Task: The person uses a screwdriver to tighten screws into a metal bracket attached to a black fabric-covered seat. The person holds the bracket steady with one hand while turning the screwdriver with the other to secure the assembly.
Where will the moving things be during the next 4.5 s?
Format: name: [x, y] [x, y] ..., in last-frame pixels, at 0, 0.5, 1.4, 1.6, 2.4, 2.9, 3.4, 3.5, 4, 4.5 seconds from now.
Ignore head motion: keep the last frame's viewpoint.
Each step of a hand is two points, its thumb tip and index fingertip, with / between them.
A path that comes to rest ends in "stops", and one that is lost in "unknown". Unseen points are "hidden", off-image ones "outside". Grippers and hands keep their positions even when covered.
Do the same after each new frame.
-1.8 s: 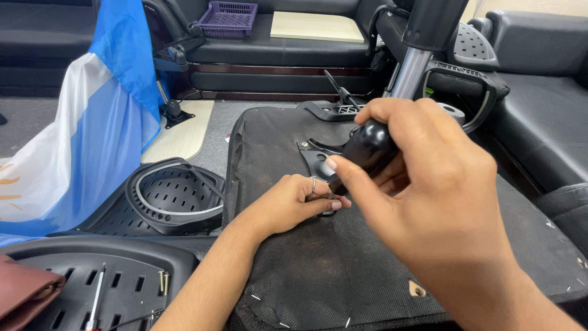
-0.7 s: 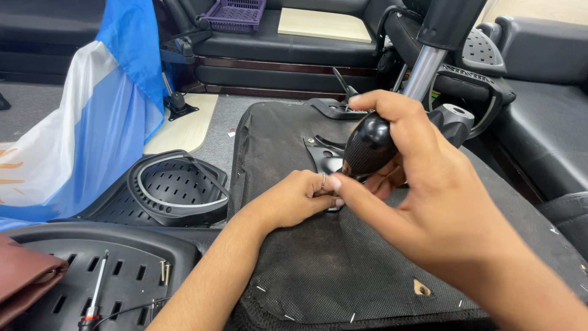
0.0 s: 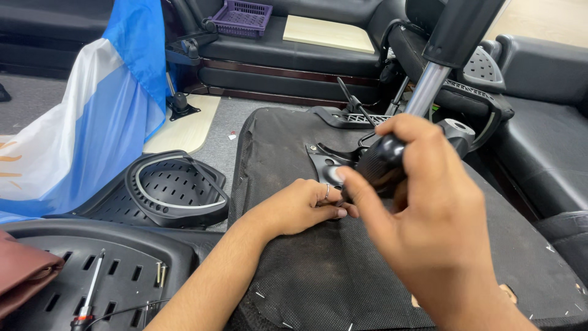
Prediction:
large black-handled screwdriver: [371, 170] [363, 169] [362, 169] [375, 161] [363, 165] [354, 151] [352, 150] [345, 148] [357, 135] [374, 135]
left hand: [345, 215]/[352, 213] [344, 214]/[356, 211] [351, 209]/[358, 208] [351, 209]/[358, 209] [347, 203]/[360, 190] [318, 203]/[323, 200] [322, 213]/[324, 205] [323, 213]/[326, 205] stops
right hand: [348, 174]/[387, 130] [359, 184]/[359, 124] [378, 181]/[365, 121] [369, 162]/[397, 112] [344, 110]/[367, 151] [339, 78]/[358, 116] [342, 67]/[349, 100] [336, 67]/[335, 96] [358, 71]/[358, 53] [378, 68]/[390, 79]

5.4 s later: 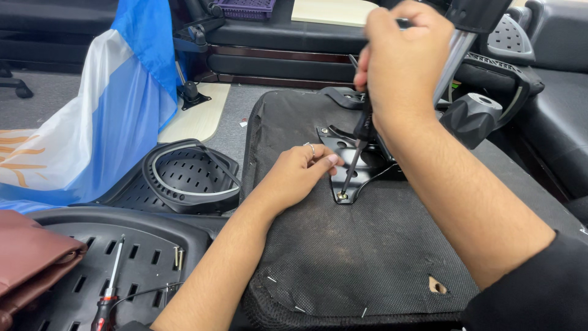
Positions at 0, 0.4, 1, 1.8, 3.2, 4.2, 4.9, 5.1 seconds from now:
large black-handled screwdriver: [367, 115] [366, 107] [371, 110] [354, 109] [350, 117] [346, 110] [356, 108] [365, 108]
left hand: [338, 158]/[342, 160] [350, 173]/[355, 158] [347, 174]/[353, 173] stops
right hand: [374, 15]/[376, 33] [354, 42]/[364, 17] [355, 54]/[355, 63] [331, 17]/[343, 50] [349, 8]/[343, 42] [334, 19]/[332, 58] [369, 14]/[356, 44] [386, 7]/[370, 38]

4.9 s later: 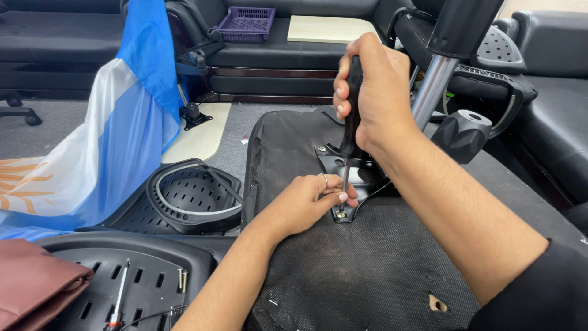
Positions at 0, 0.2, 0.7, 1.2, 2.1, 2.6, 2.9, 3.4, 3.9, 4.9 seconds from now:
large black-handled screwdriver: [350, 131] [358, 130] [336, 127] [343, 128] [351, 123] [347, 128] [358, 134] [349, 125] [354, 128] [378, 123]
right hand: [356, 45]/[346, 71] [372, 37]/[360, 64] [307, 27]/[321, 62] [324, 44]/[333, 64] [349, 36]/[344, 52] [335, 39]/[340, 64] [369, 45]/[360, 66] [341, 38]/[333, 61] [352, 46]/[354, 64] [400, 27]/[384, 56]

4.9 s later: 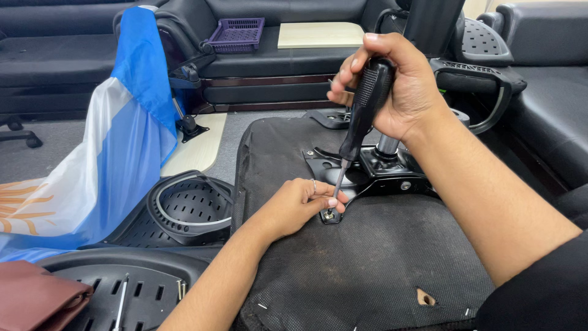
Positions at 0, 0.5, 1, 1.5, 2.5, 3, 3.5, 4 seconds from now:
large black-handled screwdriver: [358, 127] [339, 135] [355, 132] [358, 148] [362, 160] [374, 153] [368, 157] [380, 167]
left hand: [336, 202]/[343, 197] [338, 201]/[340, 202] [337, 200]/[342, 196] [335, 206]/[340, 206] [334, 207]/[336, 200] [317, 224]/[318, 222] [303, 226]/[305, 204] [309, 224]/[315, 207]
right hand: [372, 34]/[359, 62] [327, 52]/[334, 78] [347, 90]/[357, 58] [355, 153]/[352, 112] [350, 173]/[357, 131] [352, 145]/[379, 114] [369, 169]/[370, 114] [365, 167]/[401, 134]

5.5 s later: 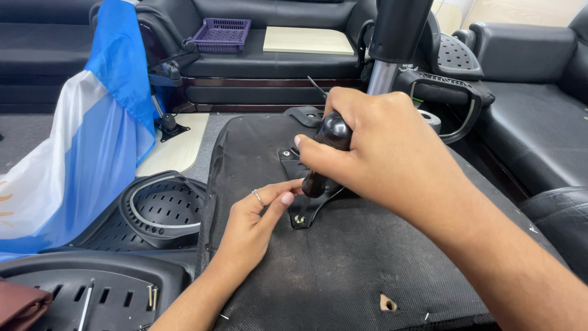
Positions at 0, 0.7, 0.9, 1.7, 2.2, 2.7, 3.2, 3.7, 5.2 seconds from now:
large black-handled screwdriver: [324, 156] [316, 153] [309, 150] [314, 142] [316, 150] [323, 148] [327, 144] [321, 143] [327, 147]
left hand: [291, 194]/[302, 183] [286, 209]/[302, 199] [287, 211]/[302, 198] [277, 208]/[286, 188] [278, 217]/[292, 217] [278, 216]/[292, 217] [296, 226]/[292, 215] [296, 225]/[293, 215] [301, 216]/[302, 211]
right hand: [305, 144]/[340, 136] [304, 159]/[299, 111] [293, 160]/[296, 115] [303, 148]/[306, 89] [302, 143]/[306, 101] [301, 127]/[332, 87] [328, 135]/[320, 78] [320, 137]/[320, 91] [305, 154]/[322, 85]

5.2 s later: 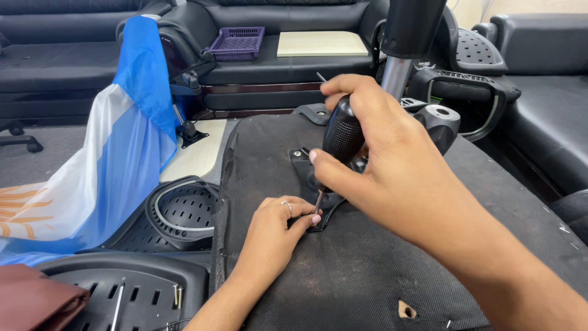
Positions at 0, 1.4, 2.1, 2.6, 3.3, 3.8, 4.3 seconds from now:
large black-handled screwdriver: [336, 149] [313, 157] [309, 153] [334, 153] [315, 156] [339, 144] [304, 150]
right hand: [315, 157]/[330, 89] [298, 155]/[309, 109] [296, 151]/[292, 87] [314, 110]/[349, 88] [302, 142]/[301, 96] [325, 100]/[363, 84] [291, 134]/[286, 73]

